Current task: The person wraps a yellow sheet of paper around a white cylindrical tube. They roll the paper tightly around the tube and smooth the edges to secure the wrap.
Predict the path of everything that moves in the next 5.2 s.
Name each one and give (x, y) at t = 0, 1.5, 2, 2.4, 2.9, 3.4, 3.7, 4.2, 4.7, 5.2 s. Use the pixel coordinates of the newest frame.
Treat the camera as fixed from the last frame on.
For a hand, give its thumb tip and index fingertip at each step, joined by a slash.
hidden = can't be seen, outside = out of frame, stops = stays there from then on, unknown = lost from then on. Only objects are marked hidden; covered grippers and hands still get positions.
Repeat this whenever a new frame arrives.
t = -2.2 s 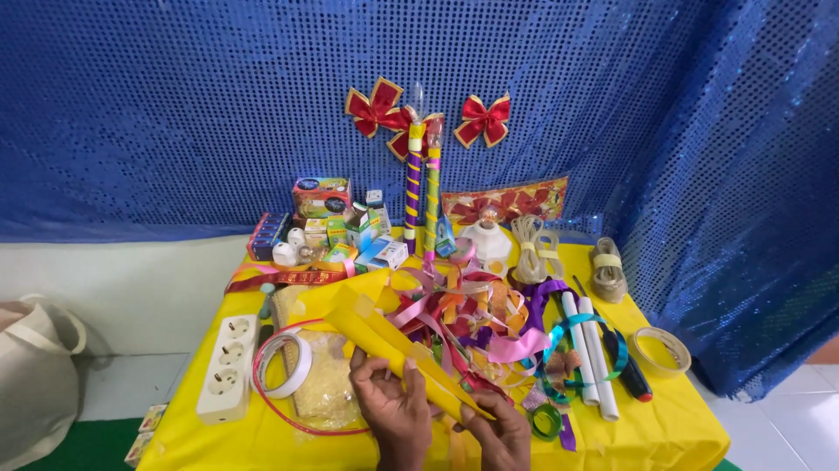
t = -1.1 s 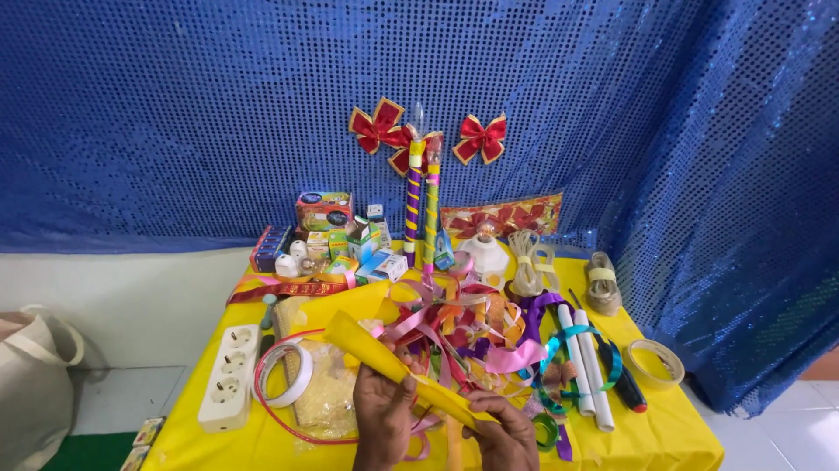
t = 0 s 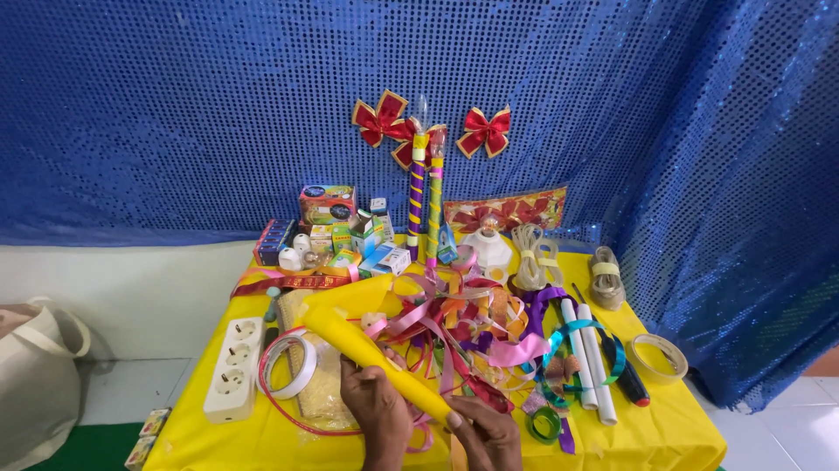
yellow paper rolled around a white tube: (384, 365) (385, 346) (382, 350) (388, 348) (406, 343) (409, 342) (392, 343) (407, 327) (373, 259) (365, 268)
left hand: (365, 353)/(374, 335) (408, 363)/(398, 345) (372, 351)/(386, 340) (378, 358)/(381, 331) (431, 373)/(408, 337) (420, 376)/(400, 344) (407, 373)/(376, 344) (430, 372)/(395, 343) (399, 298)/(368, 277) (392, 299)/(358, 281)
right hand: (449, 413)/(441, 399) (480, 395)/(472, 384) (453, 423)/(456, 418) (459, 415)/(462, 401) (442, 425)/(450, 404) (457, 409)/(450, 424) (447, 429)/(450, 442) (445, 414)/(450, 420) (442, 350)/(440, 361) (420, 331)/(416, 329)

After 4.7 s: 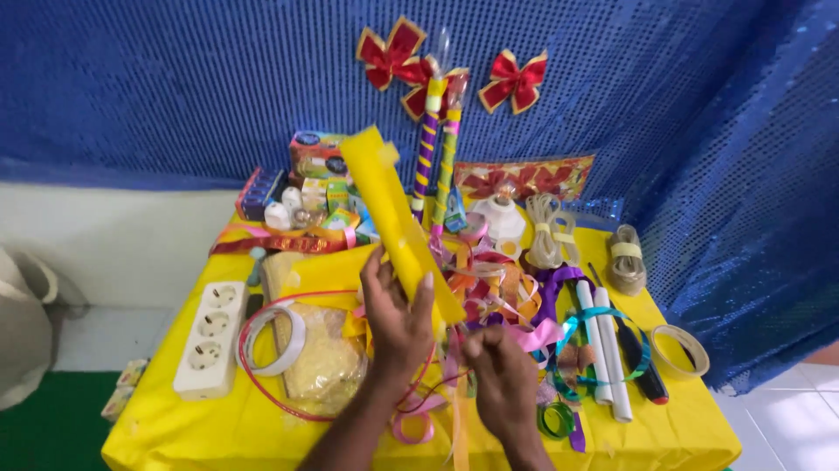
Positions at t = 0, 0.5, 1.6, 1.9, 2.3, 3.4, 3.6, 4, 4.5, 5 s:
yellow paper rolled around a white tube: (400, 228) (386, 235) (387, 240) (391, 235) (390, 244) (359, 250) (370, 251) (385, 248) (400, 253) (401, 246)
left hand: (429, 279)/(391, 248) (417, 275)/(377, 249) (421, 282)/(376, 257) (426, 282)/(380, 257) (424, 284)/(377, 259) (394, 272)/(349, 258) (399, 273)/(360, 257) (413, 280)/(373, 252) (412, 283)/(389, 252) (418, 286)/(394, 252)
right hand: (471, 342)/(468, 353) (445, 313)/(439, 310) (434, 320)/(436, 318) (444, 315)/(439, 326) (448, 320)/(446, 331) (470, 322)/(464, 327) (480, 319)/(466, 320) (456, 320)/(476, 287) (422, 348)/(459, 288) (434, 330)/(465, 285)

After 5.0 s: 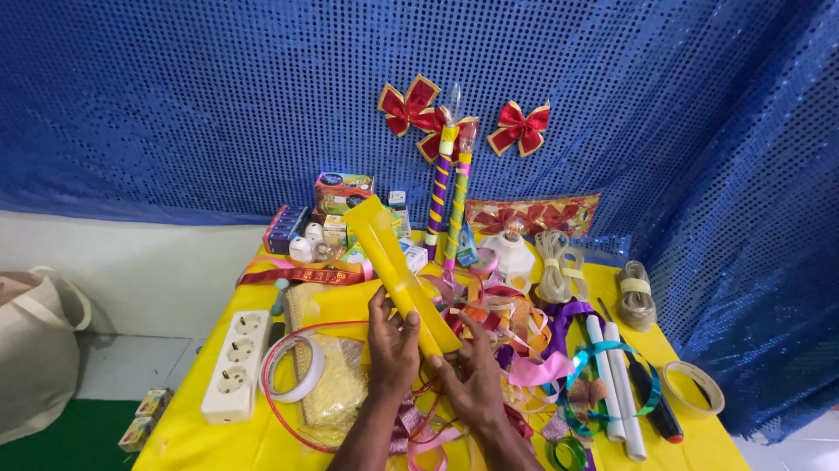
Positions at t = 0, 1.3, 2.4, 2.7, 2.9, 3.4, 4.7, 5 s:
yellow paper rolled around a white tube: (400, 279) (385, 287) (406, 287) (377, 285) (377, 286) (383, 289) (393, 287) (388, 292)
left hand: (415, 314)/(394, 284) (397, 310)/(383, 294) (423, 315)/(394, 289) (393, 305)/(369, 288) (399, 307)/(371, 290) (410, 311)/(378, 293) (388, 310)/(398, 287) (386, 306)/(381, 285)
right hand: (431, 358)/(460, 314) (428, 363)/(448, 318) (439, 354)/(447, 326) (457, 339)/(475, 317) (448, 351)/(472, 314) (450, 348)/(484, 310) (463, 339)/(491, 316) (459, 340)/(489, 316)

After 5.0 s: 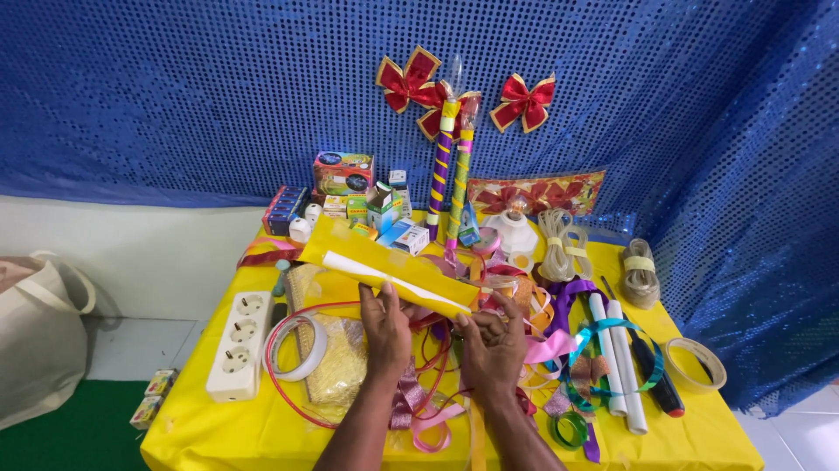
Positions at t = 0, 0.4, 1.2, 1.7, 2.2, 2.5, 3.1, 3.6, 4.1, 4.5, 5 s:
yellow paper rolled around a white tube: (389, 271) (381, 279) (386, 282) (392, 281) (397, 280) (399, 282) (404, 280) (398, 281) (399, 290) (392, 292) (400, 285)
left hand: (387, 284)/(381, 263) (374, 287)/(368, 275) (382, 286)/(386, 274) (391, 286)/(392, 273) (401, 285)/(399, 267) (405, 283)/(411, 266) (406, 284)/(405, 267) (400, 282)/(384, 258) (404, 294)/(394, 275) (406, 297)/(402, 283) (432, 296)/(423, 276)
right hand: (461, 317)/(490, 294) (453, 322)/(481, 299) (461, 323)/(485, 287) (465, 326)/(474, 296) (460, 323)/(475, 297) (465, 322)/(474, 297) (463, 323)/(473, 298) (458, 327)/(465, 305) (463, 324)/(470, 300) (460, 324)/(467, 303) (461, 322)/(477, 297)

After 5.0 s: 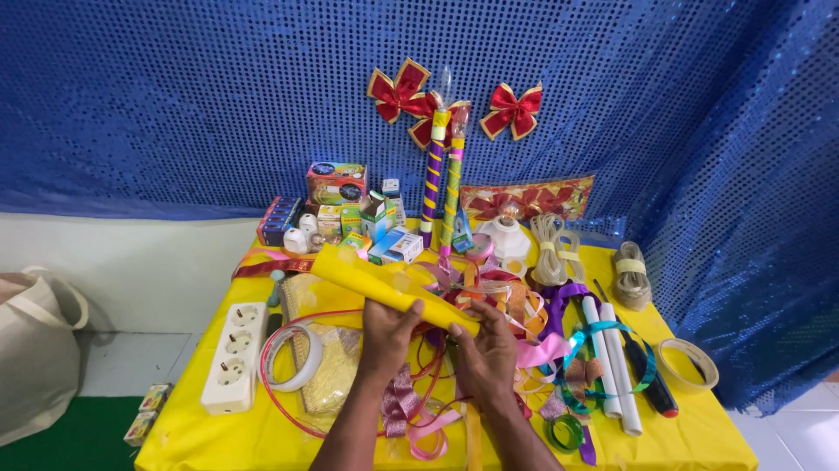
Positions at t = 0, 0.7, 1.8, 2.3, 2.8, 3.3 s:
yellow paper rolled around a white tube: (393, 292) (383, 288) (370, 288) (386, 279) stops
left hand: (424, 303)/(416, 283) (425, 309)/(393, 268) (412, 301)/(394, 285) (443, 315)/(442, 301) (442, 317)/(437, 307) (439, 317)/(437, 310)
right hand: (454, 328)/(470, 303) (452, 330)/(458, 314) (427, 343)/(437, 326) (444, 334)/(459, 314) (465, 323)/(464, 315) (471, 320)/(473, 320)

